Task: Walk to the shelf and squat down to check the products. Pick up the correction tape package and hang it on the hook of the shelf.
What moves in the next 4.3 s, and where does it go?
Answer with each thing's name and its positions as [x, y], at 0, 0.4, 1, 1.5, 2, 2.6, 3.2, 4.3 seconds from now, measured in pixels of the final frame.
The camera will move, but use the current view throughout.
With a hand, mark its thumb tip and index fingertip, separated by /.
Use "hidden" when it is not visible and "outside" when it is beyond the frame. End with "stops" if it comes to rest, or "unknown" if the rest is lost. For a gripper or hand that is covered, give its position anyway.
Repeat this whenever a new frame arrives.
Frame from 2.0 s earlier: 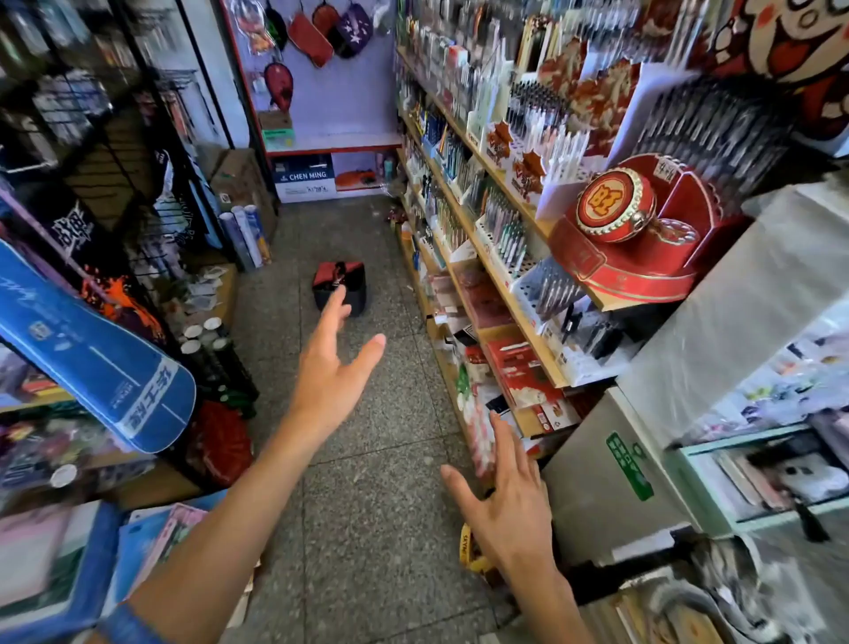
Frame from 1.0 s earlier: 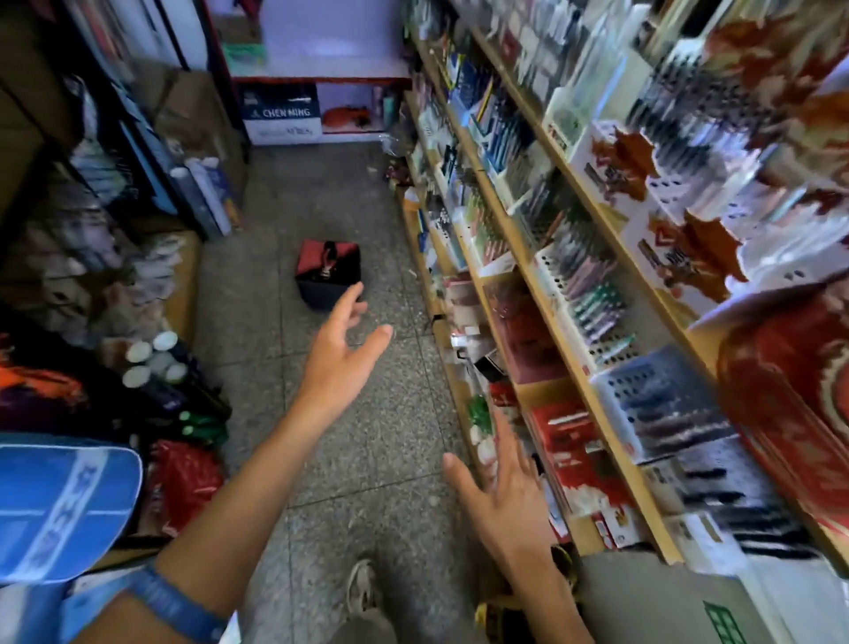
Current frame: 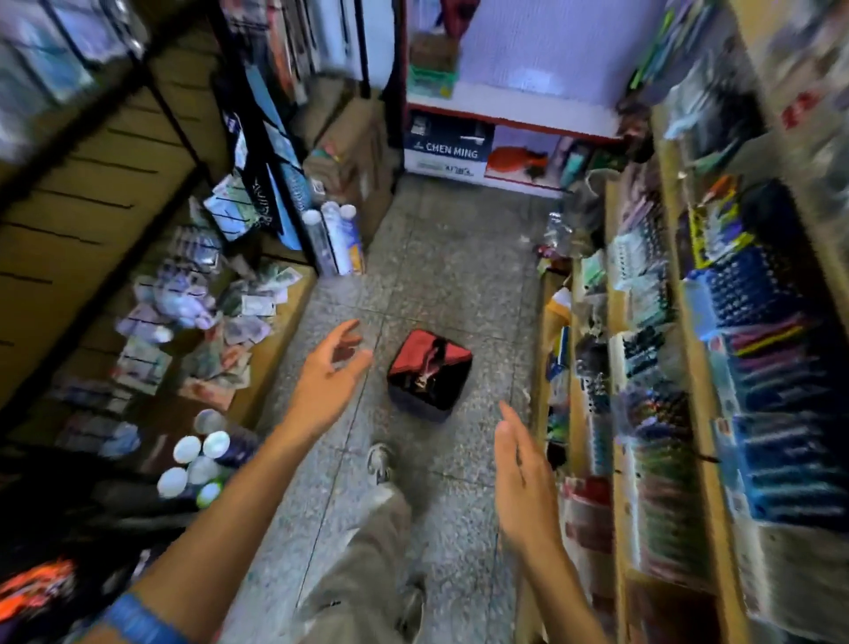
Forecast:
left hand: [366, 353]/[359, 325] [371, 215]/[362, 195] [344, 186]/[327, 172] [282, 202]/[259, 193] [193, 222]/[176, 212] [203, 249]/[184, 242] [217, 271]/[187, 259] [278, 277]/[252, 270]
right hand: [502, 424]/[498, 400] [460, 241]/[467, 237] [413, 151]/[406, 143] [346, 162]/[335, 157] [277, 172]/[265, 170] [238, 235]/[221, 233] [268, 273]/[241, 260] [301, 293]/[282, 276]

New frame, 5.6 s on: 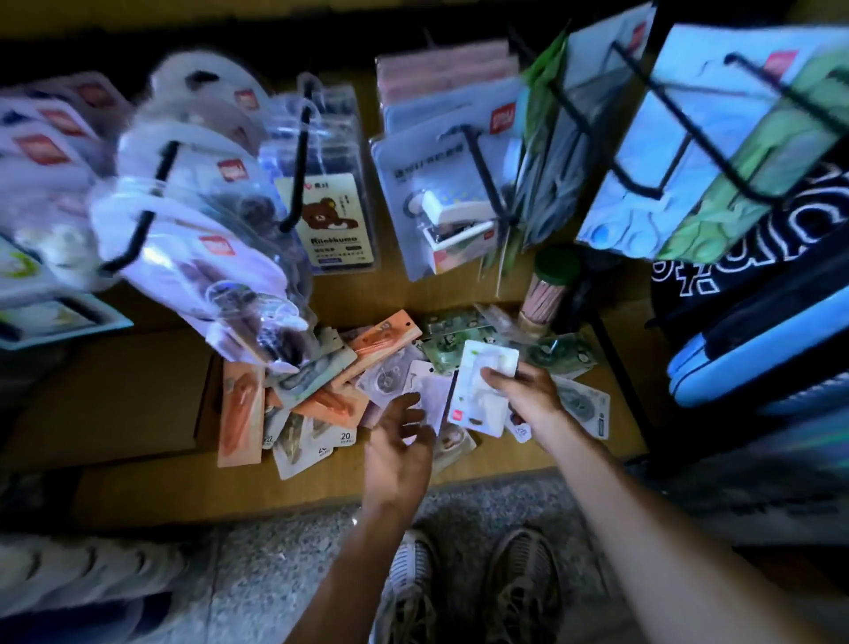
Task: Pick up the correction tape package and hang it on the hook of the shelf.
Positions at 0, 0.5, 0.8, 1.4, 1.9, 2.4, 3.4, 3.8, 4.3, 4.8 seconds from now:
white correction tape pack with red logo: [483, 388] [581, 415] [785, 432] hidden hidden hidden hidden hidden hidden hidden
purple Moon correction tape pack: [427, 396] hidden hidden hidden hidden hidden [432, 391] [422, 406] [447, 447] [509, 456]
white and green 12 m correction tape pack: [580, 405] [580, 405] [580, 405] [580, 405] [580, 405] [580, 405] [548, 394] [552, 402] [572, 419] outside
left hand: [428, 429]/[425, 399] [537, 432]/[536, 418] [758, 392]/[754, 366] unknown
right hand: [483, 374]/[486, 371] [646, 456]/[611, 413] outside/[808, 463] unknown

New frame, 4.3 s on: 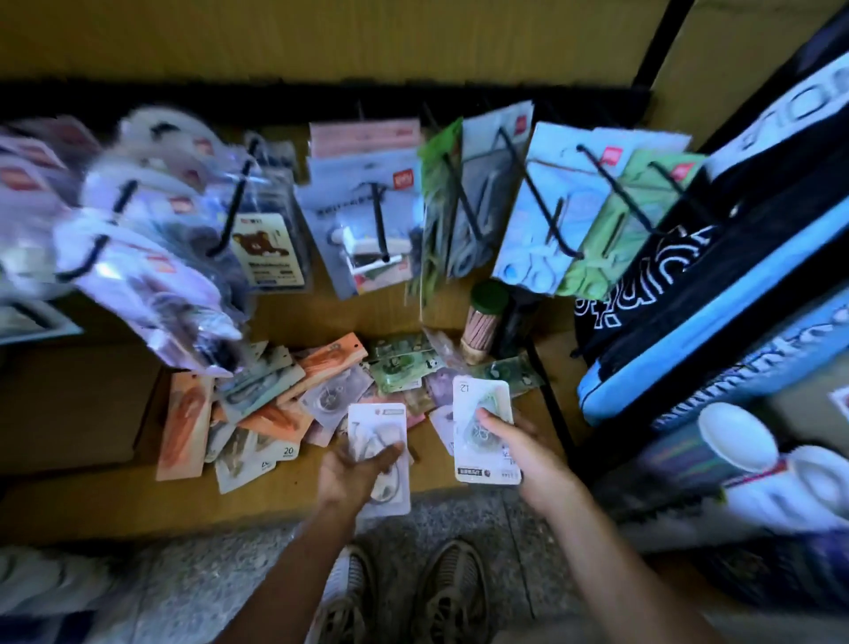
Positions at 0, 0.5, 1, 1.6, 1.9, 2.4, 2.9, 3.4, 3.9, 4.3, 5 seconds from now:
purple Moon correction tape pack: [378, 457] [402, 440] [388, 417] [452, 355] [426, 346] [462, 239] outside outside outside outside outside
white and green 12 m correction tape pack: [484, 430] [600, 459] [608, 464] [601, 374] [627, 350] [764, 236] outside outside outside outside outside
left hand: [400, 454]/[384, 440] [418, 456]/[412, 423] [399, 430]/[406, 392] [565, 484]/[516, 377] [467, 404]/[467, 355] [517, 289]/[500, 231] outside unknown
right hand: [472, 423]/[469, 418] [561, 471]/[564, 397] [663, 355]/[657, 326] [604, 370]/[590, 328] [610, 387]/[602, 339] outside/[722, 220] outside unknown

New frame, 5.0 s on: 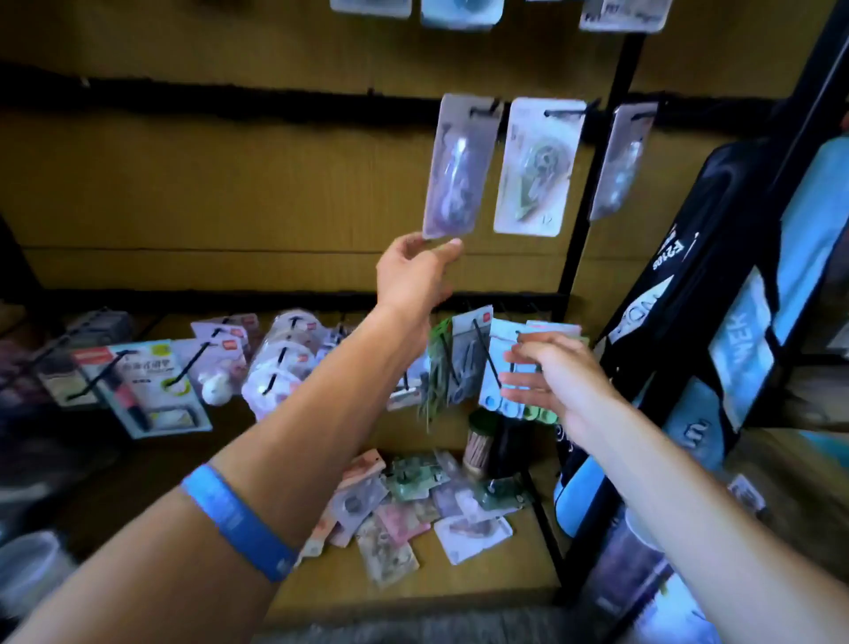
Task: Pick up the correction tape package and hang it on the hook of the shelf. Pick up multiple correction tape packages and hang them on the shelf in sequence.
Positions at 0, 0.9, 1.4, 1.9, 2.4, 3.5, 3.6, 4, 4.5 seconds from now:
green panda correction tape pack: hidden [409, 461] [409, 461] [403, 454] [442, 458] [456, 538] [450, 514] [457, 449] [365, 165]
green panda correction tape pack: [415, 479] [415, 479] [402, 480] [401, 483] [429, 483] [420, 508] [409, 496] [382, 453] [278, 266]
orange correction tape pack: [362, 467] [359, 457] [362, 469] [352, 450] [340, 465] [380, 520] [367, 511] [342, 466] [255, 300]
left hand: [451, 256]/[437, 248] [347, 477]/[355, 466] [360, 509]/[345, 485] [354, 465]/[341, 460] [354, 488]/[342, 474] [429, 532]/[431, 506] [413, 509]/[419, 486] [405, 479]/[387, 449] [324, 298]/[305, 279]
right hand: [513, 358]/[512, 349] [419, 493]/[420, 501] [405, 456]/[410, 474] [416, 459]/[420, 472] [452, 472]/[451, 479] [460, 444]/[446, 470] [446, 462]/[431, 470] [466, 450]/[463, 444] [379, 207]/[392, 189]

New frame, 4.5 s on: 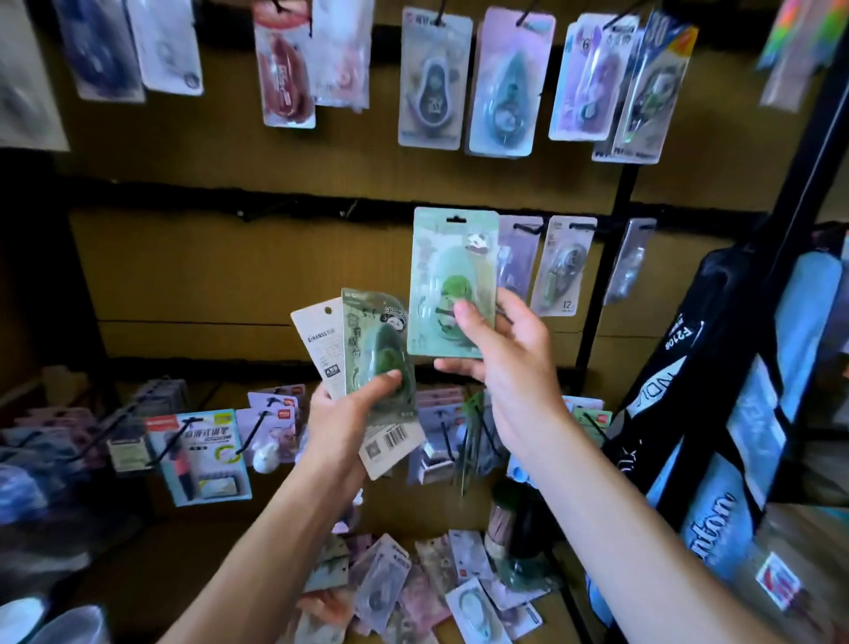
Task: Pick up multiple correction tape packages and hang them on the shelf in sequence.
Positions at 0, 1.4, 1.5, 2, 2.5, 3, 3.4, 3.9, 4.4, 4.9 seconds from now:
green panda correction tape pack: [454, 281] [428, 251] [428, 251] [428, 251] [428, 251] [428, 251] [428, 251] [428, 251] [428, 251] hidden
green panda correction tape pack: [378, 356] [425, 342] [426, 337] [445, 274] [438, 270] [430, 258] stops
orange correction tape pack: [338, 378] [375, 357] [374, 365] [378, 369] [391, 366] [416, 373] [428, 352] [345, 298] [346, 298] [344, 269]
left hand: [400, 379]/[381, 362] [418, 357]/[405, 341] [394, 335]/[400, 339] [412, 345]/[381, 356] [432, 372]/[381, 354] [427, 394]/[405, 345] [418, 390]/[416, 366] [338, 329]/[344, 316] [340, 323]/[346, 313] [339, 343]/[325, 334]
right hand: [458, 310]/[463, 294] [426, 384]/[444, 367] [436, 373]/[457, 352] [447, 303]/[473, 280] [436, 291]/[461, 275] [451, 334]/[443, 339] [425, 341]/[423, 329] [414, 350]/[409, 356] [420, 379]/[415, 390] [420, 459]/[415, 464]

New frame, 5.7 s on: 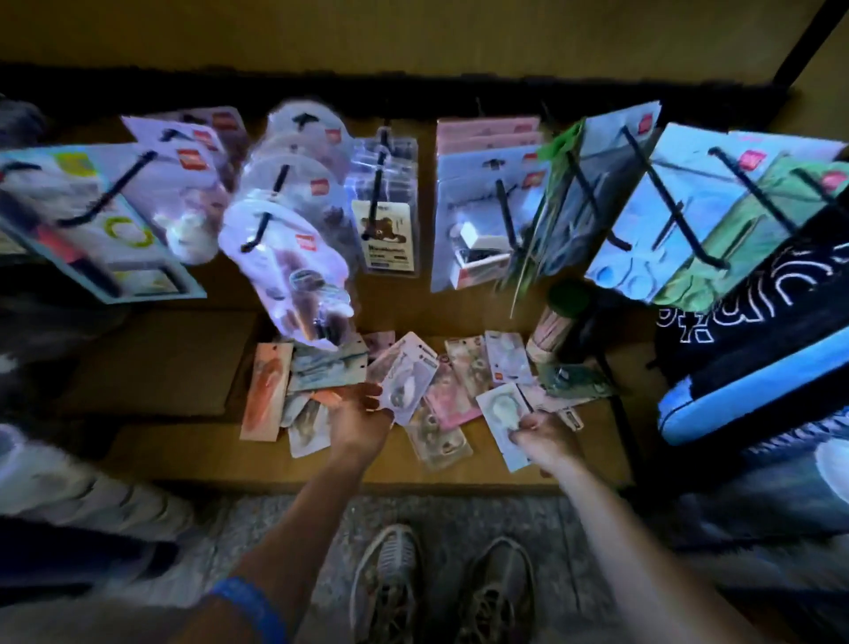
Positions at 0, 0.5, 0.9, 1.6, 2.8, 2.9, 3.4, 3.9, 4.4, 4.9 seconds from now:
purple Moon correction tape pack: [406, 377] [410, 383] [408, 372] [485, 413] hidden hidden hidden hidden hidden hidden
pale blue correction tape pack: [507, 424] [504, 421] [502, 399] [685, 581] hidden hidden hidden hidden hidden hidden
left hand: [390, 412]/[387, 396] [414, 411]/[384, 380] [418, 402]/[410, 391] [559, 517]/[534, 427] unknown
right hand: [510, 436]/[515, 432] [506, 446]/[531, 426] [514, 411]/[521, 402] [594, 329]/[584, 331] [703, 308]/[692, 234] [712, 315]/[698, 251] [784, 340]/[765, 284] outside [573, 130]/[519, 76] [433, 282]/[398, 271]

